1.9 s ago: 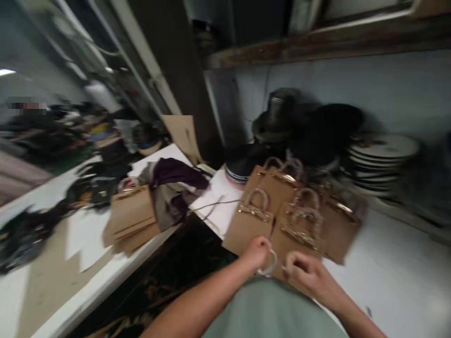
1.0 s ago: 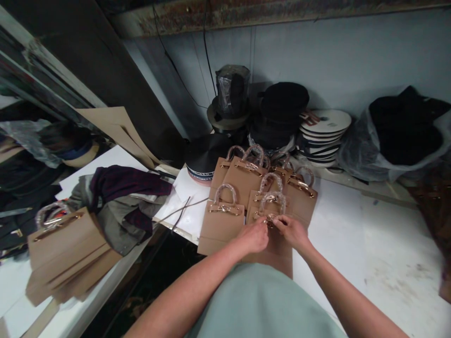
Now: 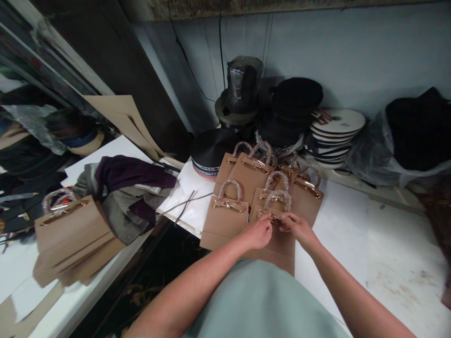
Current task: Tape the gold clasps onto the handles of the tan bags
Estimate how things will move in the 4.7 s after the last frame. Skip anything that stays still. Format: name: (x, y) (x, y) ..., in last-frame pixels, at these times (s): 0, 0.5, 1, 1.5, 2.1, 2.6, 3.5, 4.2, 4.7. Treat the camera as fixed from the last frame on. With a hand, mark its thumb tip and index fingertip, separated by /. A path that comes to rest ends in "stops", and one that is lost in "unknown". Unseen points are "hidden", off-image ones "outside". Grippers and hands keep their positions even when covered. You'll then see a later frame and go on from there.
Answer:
small white tape roll: (268, 231) (268, 238) (277, 248) (282, 258) (280, 250) (267, 250) (267, 232) (264, 223) (263, 221)
left hand: (271, 231)/(273, 235) (273, 232)/(271, 231) (282, 244)/(280, 242) (289, 255)/(287, 252) (285, 252)/(291, 251) (274, 242)/(273, 244) (268, 228)/(273, 231) (265, 226)/(270, 229) (262, 228)/(264, 211)
right hand: (280, 215)/(279, 220) (294, 244)/(296, 249) (323, 258)/(315, 257) (337, 278)/(334, 275) (288, 249)/(286, 252) (280, 241)/(278, 247) (277, 217)/(276, 222) (275, 219)/(273, 222) (270, 220)/(266, 219)

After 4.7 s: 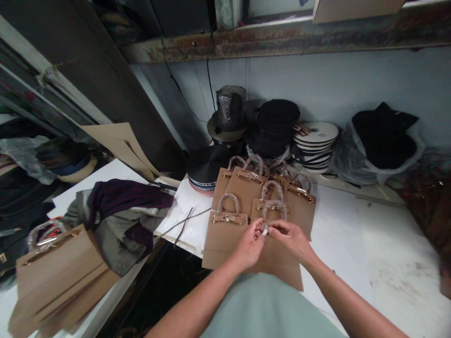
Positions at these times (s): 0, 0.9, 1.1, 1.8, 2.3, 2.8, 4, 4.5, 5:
small white tape roll: (264, 231) (242, 198) (241, 184) (238, 179) (237, 179) (231, 191) (234, 209) stops
tan bag panel with handle and gold clasp: (245, 193) (245, 193) (245, 193) (245, 193) (245, 193) (244, 192) (243, 233) stops
left hand: (264, 238)/(264, 220) (243, 193)/(244, 196) (244, 178)/(244, 182) (236, 169)/(239, 171) (235, 170)/(238, 170) (231, 180)/(232, 183) (235, 212)/(231, 200) (239, 212)/(242, 203) (234, 196)/(234, 201)
right hand: (270, 229)/(267, 229) (249, 187)/(249, 190) (250, 178)/(250, 181) (250, 172)/(251, 176) (249, 173)/(251, 177) (249, 174)/(252, 180) (247, 206)/(246, 207) (245, 208)/(245, 212) (239, 191)/(242, 197)

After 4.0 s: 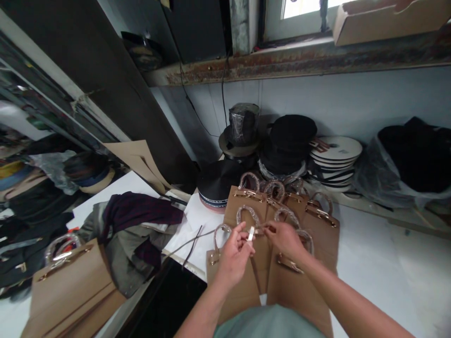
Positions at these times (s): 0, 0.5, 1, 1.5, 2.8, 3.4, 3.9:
left hand: (252, 240)/(246, 224) (256, 239)/(259, 227) (249, 218)/(249, 223) (247, 218)/(247, 225) (246, 221)/(247, 225) (250, 236)/(249, 224) (251, 251)/(247, 227)
right hand: (264, 229)/(262, 230) (263, 235)/(263, 240) (256, 215)/(259, 221) (268, 199)/(270, 203) (269, 197)/(271, 202) (266, 202)/(268, 206) (254, 244)/(253, 244)

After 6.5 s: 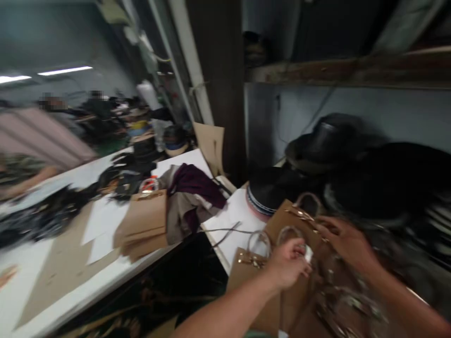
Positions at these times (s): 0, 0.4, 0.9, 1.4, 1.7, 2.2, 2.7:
small white tape roll: (307, 256) (348, 279) (368, 324) (414, 307) (439, 297) (434, 288) (431, 293)
left hand: (322, 267)/(314, 242) (352, 294)/(349, 264) (374, 319)/(370, 324) unknown
right hand: (314, 221)/(315, 220) (362, 290)/(354, 289) (386, 330)/outside outside/(444, 316) outside/(448, 305) (450, 293)/(431, 292) (440, 292)/(428, 293)

